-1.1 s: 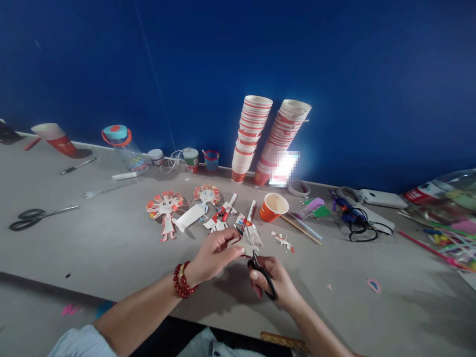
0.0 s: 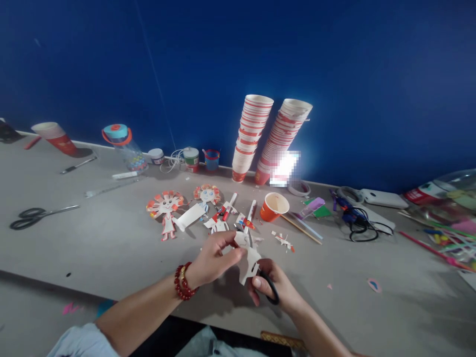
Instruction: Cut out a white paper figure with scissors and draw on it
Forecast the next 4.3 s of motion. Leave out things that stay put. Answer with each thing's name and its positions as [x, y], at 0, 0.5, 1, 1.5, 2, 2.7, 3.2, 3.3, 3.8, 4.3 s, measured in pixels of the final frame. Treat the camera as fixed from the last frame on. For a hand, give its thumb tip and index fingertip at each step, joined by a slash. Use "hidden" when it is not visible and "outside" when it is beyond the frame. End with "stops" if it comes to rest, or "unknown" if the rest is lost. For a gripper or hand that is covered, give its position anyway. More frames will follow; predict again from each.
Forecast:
black-handled scissors: [260, 274] [260, 280] [259, 282] [258, 280] [258, 277] [261, 272] [259, 266] [259, 266] [258, 262] [256, 259]
white paper figure cutout: [249, 258] [253, 257] [252, 257] [253, 256] [252, 255] [250, 256] [246, 254] [246, 254] [243, 254] [241, 250]
left hand: [244, 249]/[244, 255] [247, 250]/[249, 253] [247, 250]/[251, 250] [248, 249]/[250, 252] [247, 250]/[249, 252] [245, 248]/[245, 253] [243, 247]/[243, 252] [243, 246]/[241, 252] [242, 244]/[233, 252] [239, 240]/[231, 249]
right hand: [253, 280]/[252, 291] [255, 284]/[252, 289] [255, 283]/[251, 289] [255, 280]/[251, 287] [253, 278]/[251, 288] [255, 278]/[253, 287] [255, 276]/[257, 287] [255, 276]/[258, 287] stops

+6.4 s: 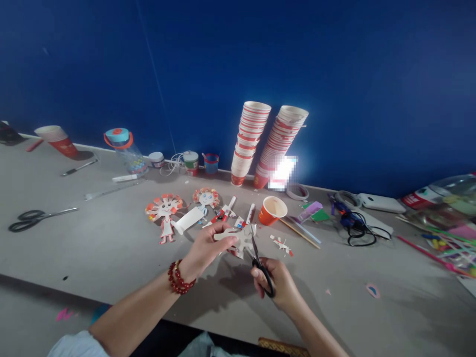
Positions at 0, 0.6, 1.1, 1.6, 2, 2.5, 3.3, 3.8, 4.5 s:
white paper figure cutout: [237, 240] [227, 234] [225, 233] [226, 231] [228, 228] [230, 230] [233, 228] [235, 229] [239, 229]
left hand: [239, 237]/[235, 237] [237, 236]/[238, 246] [234, 237]/[237, 245] [235, 237]/[237, 244] [236, 235]/[237, 241] [238, 241]/[241, 250] [237, 241]/[239, 244] [238, 244]/[240, 248] [238, 246]/[240, 251]
right hand: [250, 267]/[260, 286] [244, 274]/[254, 289] [244, 276]/[253, 290] [245, 277]/[256, 292] [245, 277]/[256, 293] [245, 277]/[255, 290] [246, 279]/[256, 293] [250, 278]/[258, 296] [246, 279]/[251, 294]

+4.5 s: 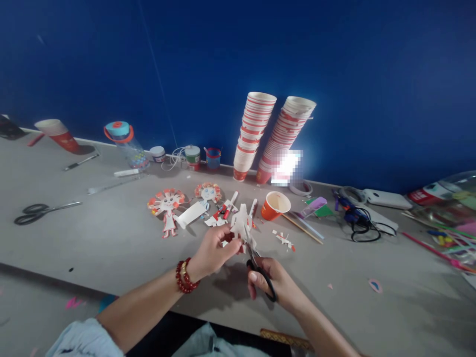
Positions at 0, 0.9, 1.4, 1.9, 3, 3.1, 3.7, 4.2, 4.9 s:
right hand: [249, 273]/[253, 287] [251, 270]/[257, 285] [250, 269]/[259, 280] [251, 270]/[259, 282] [248, 266]/[259, 287] [248, 266]/[260, 286] [251, 267]/[262, 289] [251, 267]/[262, 283] [250, 266]/[260, 283]

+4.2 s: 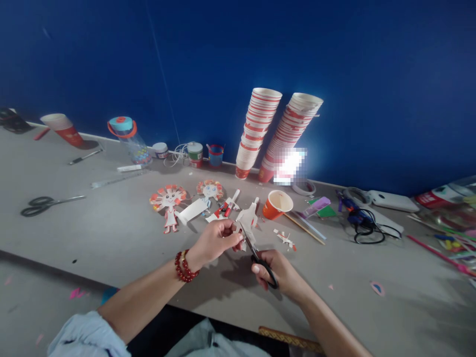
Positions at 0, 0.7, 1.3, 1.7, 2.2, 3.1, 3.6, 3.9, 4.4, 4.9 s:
right hand: [251, 265]/[263, 281] [251, 264]/[260, 281] [249, 265]/[261, 277] [249, 265]/[259, 278] [251, 266]/[257, 278] [252, 264]/[255, 272] [252, 267]/[254, 274] stops

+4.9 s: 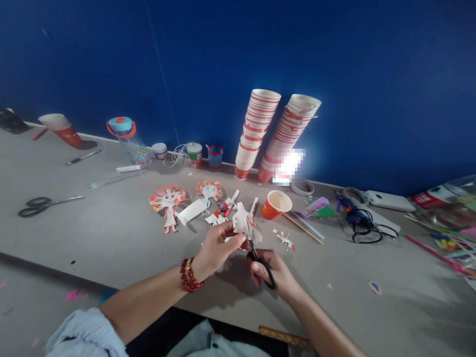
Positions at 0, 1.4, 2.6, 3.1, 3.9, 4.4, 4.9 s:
white paper figure cutout: [242, 222] [241, 223] [242, 224] [241, 225] [238, 230] [238, 233] [239, 239]
right hand: [250, 264]/[253, 276] [249, 265]/[253, 278] [248, 264]/[251, 275] [249, 265]/[251, 273] [252, 268]/[251, 273] [257, 269]/[253, 276] [261, 273]/[254, 281]

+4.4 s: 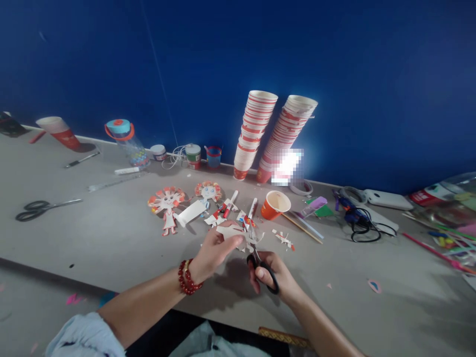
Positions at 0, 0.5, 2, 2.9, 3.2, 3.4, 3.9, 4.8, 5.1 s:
white paper figure cutout: [237, 234] [238, 240] [238, 237] [238, 235] [238, 233] [236, 230] [234, 227] [233, 220] [234, 221]
left hand: [242, 236]/[244, 238] [245, 241]/[243, 241] [245, 239]/[245, 235] [245, 238]/[246, 237] [244, 235]/[245, 233] [243, 232]/[245, 230] [241, 229]/[239, 231] stops
right hand: [256, 270]/[253, 277] [261, 273]/[254, 282] [255, 266]/[253, 278] [253, 264]/[253, 278] [252, 263]/[254, 278] [252, 263]/[253, 277] [250, 263]/[254, 280] [247, 268]/[255, 278] [248, 268]/[257, 279]

